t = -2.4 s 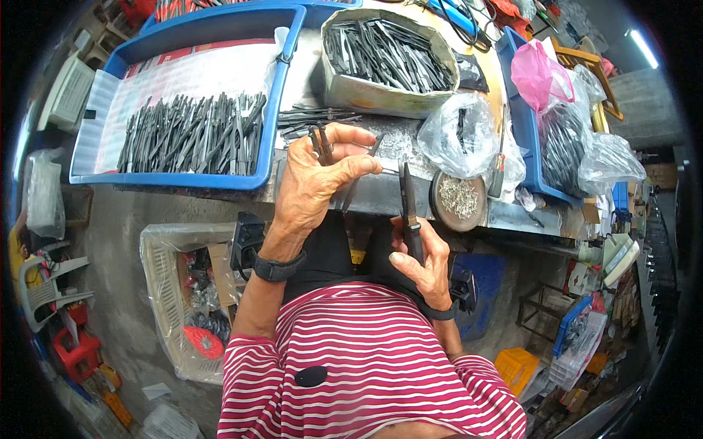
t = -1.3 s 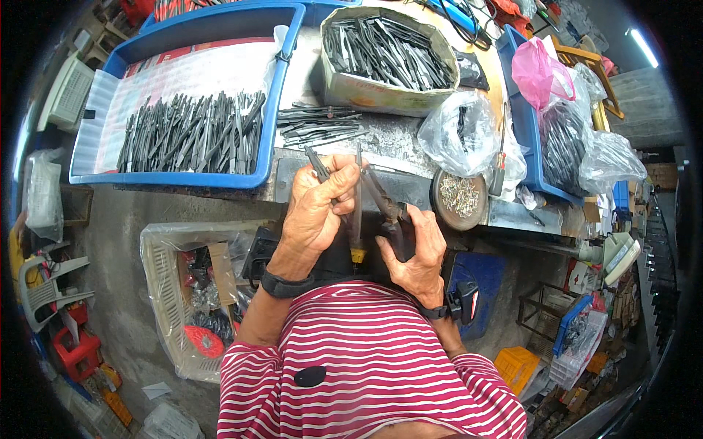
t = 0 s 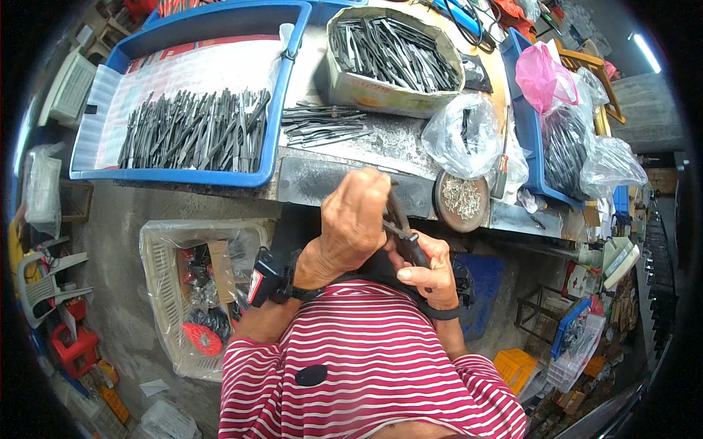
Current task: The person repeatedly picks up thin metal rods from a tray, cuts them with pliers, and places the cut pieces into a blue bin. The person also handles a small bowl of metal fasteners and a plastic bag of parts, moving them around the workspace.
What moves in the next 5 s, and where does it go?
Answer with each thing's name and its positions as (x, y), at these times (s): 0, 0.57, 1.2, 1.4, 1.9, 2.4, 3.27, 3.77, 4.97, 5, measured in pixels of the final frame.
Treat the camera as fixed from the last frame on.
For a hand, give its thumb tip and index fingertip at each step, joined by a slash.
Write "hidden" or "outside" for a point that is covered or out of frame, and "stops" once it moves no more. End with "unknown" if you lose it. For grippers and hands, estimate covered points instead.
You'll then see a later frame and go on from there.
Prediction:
black-handled needle-nose pliers: (403, 228) (405, 225) (407, 217) (403, 217) (403, 216) (410, 206) (396, 211) (397, 225) (406, 225) (406, 225)
small bunch of thin dark metal rods: (379, 217) (392, 206) hidden hidden hidden (348, 160) (340, 183) (360, 201) hidden hidden
left hand: (386, 194)/(388, 179) (387, 189)/(390, 176) (315, 128)/(318, 109) (318, 134)/(324, 116) (332, 146)/(343, 128) (379, 164)/(373, 152) (359, 175)/(362, 168) (375, 185)/(370, 180) (334, 143)/(344, 126) (334, 143)/(344, 126)
right hand: (398, 274)/(390, 246) (422, 266)/(392, 248) (409, 256)/(392, 235) (405, 257)/(389, 235) (401, 254)/(389, 232) (390, 245)/(401, 215) (388, 236)/(412, 207) (387, 266)/(389, 239) (403, 263)/(391, 239) (402, 263)/(391, 239)

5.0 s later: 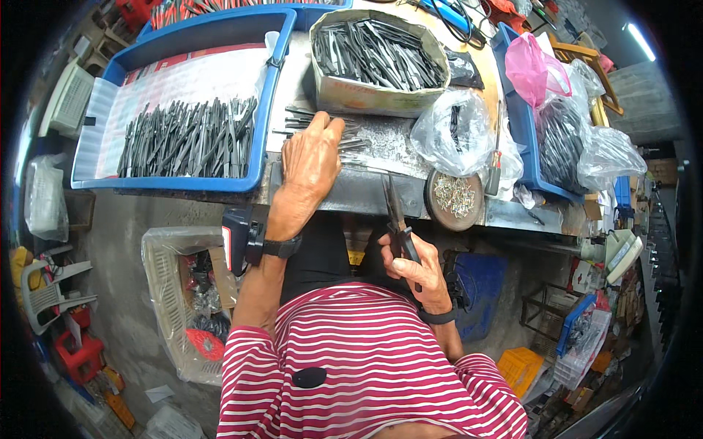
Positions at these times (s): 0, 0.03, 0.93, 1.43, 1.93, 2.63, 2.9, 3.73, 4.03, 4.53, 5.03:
black-handled needle-nose pliers: (398, 225) (398, 225) (406, 211) (396, 208) (393, 220) (414, 232) (413, 230) (403, 230) (406, 232) (408, 231) (406, 224)
small bunch of thin dark metal rods: hidden hidden (341, 137) (337, 176) (343, 184) (390, 209) (218, 147) (185, 127) hidden hidden hidden
left hand: (324, 146)/(333, 129) (324, 146)/(334, 129) (358, 144)/(359, 133) (357, 161)/(366, 158) (366, 175)/(363, 174) (390, 198)/(387, 182) (221, 128)/(237, 113) (190, 125)/(175, 113) (194, 120)/(185, 109) (324, 146)/(335, 137) (326, 143)/(337, 135)
right hand: (395, 264)/(384, 240) (395, 264)/(384, 240) (386, 250)/(397, 220) (384, 236)/(410, 205) (377, 251)/(393, 222) (424, 274)/(395, 252) (424, 266)/(396, 243) (411, 266)/(389, 247) (411, 267)/(391, 247) (408, 270)/(393, 246) (404, 263)/(390, 240)

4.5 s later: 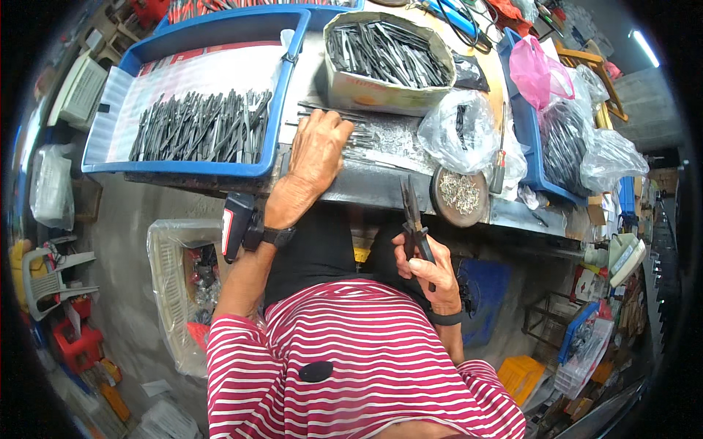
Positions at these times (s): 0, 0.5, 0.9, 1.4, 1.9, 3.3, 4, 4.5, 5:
black-handled needle-nose pliers: (414, 225) (412, 218) (410, 214) (409, 212) (397, 212) (407, 230) (403, 227) (407, 212) (397, 215)
small bunch of thin dark metal rods: hidden hidden hidden (375, 163) (368, 193) hidden hidden (346, 172) (348, 190)
left hand: (334, 141)/(345, 133) (336, 138)/(347, 130) (345, 126)/(352, 119) (373, 162)/(377, 159) (365, 179)/(368, 172) (334, 135)/(348, 120) (336, 144)/(352, 130) (366, 160)/(368, 157) (363, 176)/(364, 175)
right hand: (413, 263)/(398, 240) (409, 255)/(396, 234) (402, 252)/(394, 228) (390, 244)/(409, 213) (391, 237)/(414, 210) (409, 265)/(393, 247) (404, 263)/(390, 243) (387, 245)/(407, 215) (389, 240)/(410, 213)

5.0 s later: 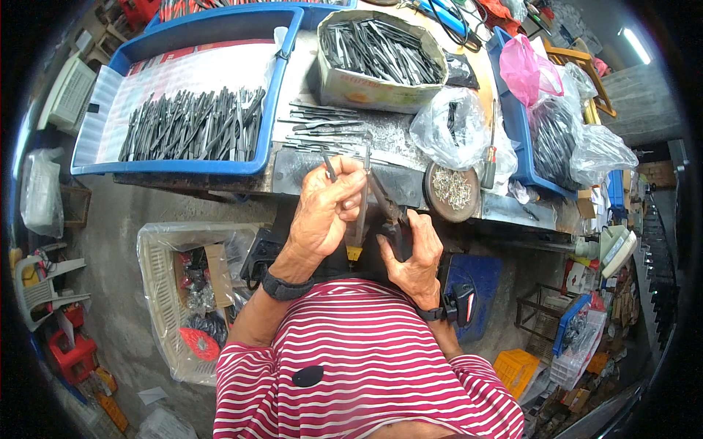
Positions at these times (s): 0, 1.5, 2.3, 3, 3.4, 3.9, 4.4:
black-handled needle-nose pliers: (391, 212) (399, 227) (403, 219) (390, 217) (391, 224) (407, 232) (409, 223)
small bunch of thin dark metal rods: (343, 187) hidden (354, 170) (346, 190) (354, 192) (390, 195) (342, 113)
left hand: (358, 172)/(358, 172) (329, 121)/(332, 110) (370, 162)/(376, 148) (355, 178)/(361, 176) (371, 182)/(366, 181) (385, 191)/(388, 177) (332, 123)/(329, 114)
right hand: (383, 237)/(404, 209) (402, 262)/(384, 244) (390, 255)/(394, 231) (386, 240)/(407, 213) (380, 257)/(390, 233) (418, 268)/(390, 250) (422, 266)/(388, 240)

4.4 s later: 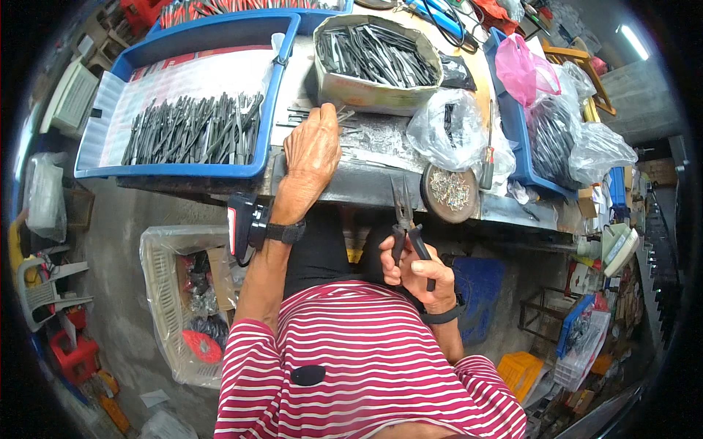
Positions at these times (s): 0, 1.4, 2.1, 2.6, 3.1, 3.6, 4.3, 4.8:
black-handled needle-nose pliers: (406, 224) (402, 208) (393, 207) (396, 222) (399, 224) (399, 228) (397, 223) (403, 207)
small bunch of thin dark metal rods: (339, 116) (338, 159) (341, 181) (371, 200) (351, 178) (344, 155) (336, 127) (344, 169)
left hand: (330, 127)/(327, 118) (355, 153)/(358, 146) (357, 169)/(359, 166) (370, 188)/(370, 176) (350, 170)/(351, 161) (313, 139)/(322, 123) (328, 135)/(329, 121) (362, 159)/(369, 160)
right hand: (420, 267)/(386, 242) (385, 242)/(401, 210) (387, 234)/(409, 205) (388, 261)/(387, 237) (408, 262)/(387, 245) (397, 263)/(386, 246) (391, 258)/(387, 237) (387, 237)/(409, 208)

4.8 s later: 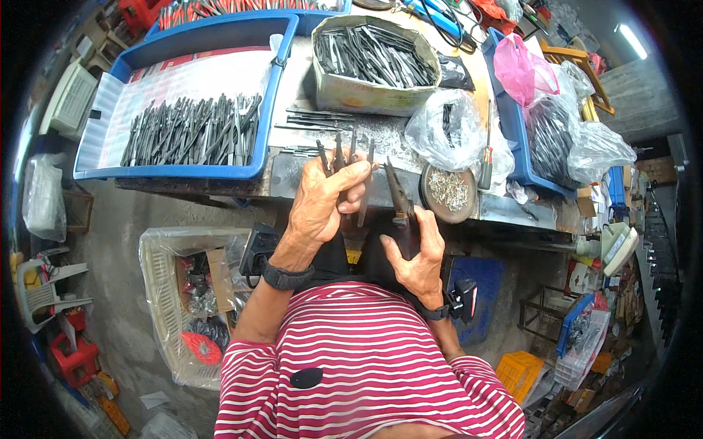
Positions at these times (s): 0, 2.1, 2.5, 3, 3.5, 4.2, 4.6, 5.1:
black-handled needle-nose pliers: (402, 207) (398, 228) (397, 226) (403, 218) (401, 220) (390, 221) (389, 222) (390, 228)
small bunch of thin dark metal rods: (343, 170) (329, 135) (331, 134) (335, 143) (335, 180) (326, 191) (325, 192) (342, 201)
left hand: (361, 160)/(367, 160) (329, 149)/(322, 125) (322, 144)/(319, 127) (362, 162)/(352, 155) (367, 188)/(359, 181) (351, 183)/(359, 179) (348, 186)/(355, 182) (366, 191)/(362, 189)
right hand: (386, 237)/(407, 208) (395, 262)/(387, 244) (394, 259)/(386, 244) (393, 257)/(392, 233) (384, 257)/(393, 227) (381, 247)/(402, 216) (385, 245)/(405, 215) (379, 266)/(384, 243)

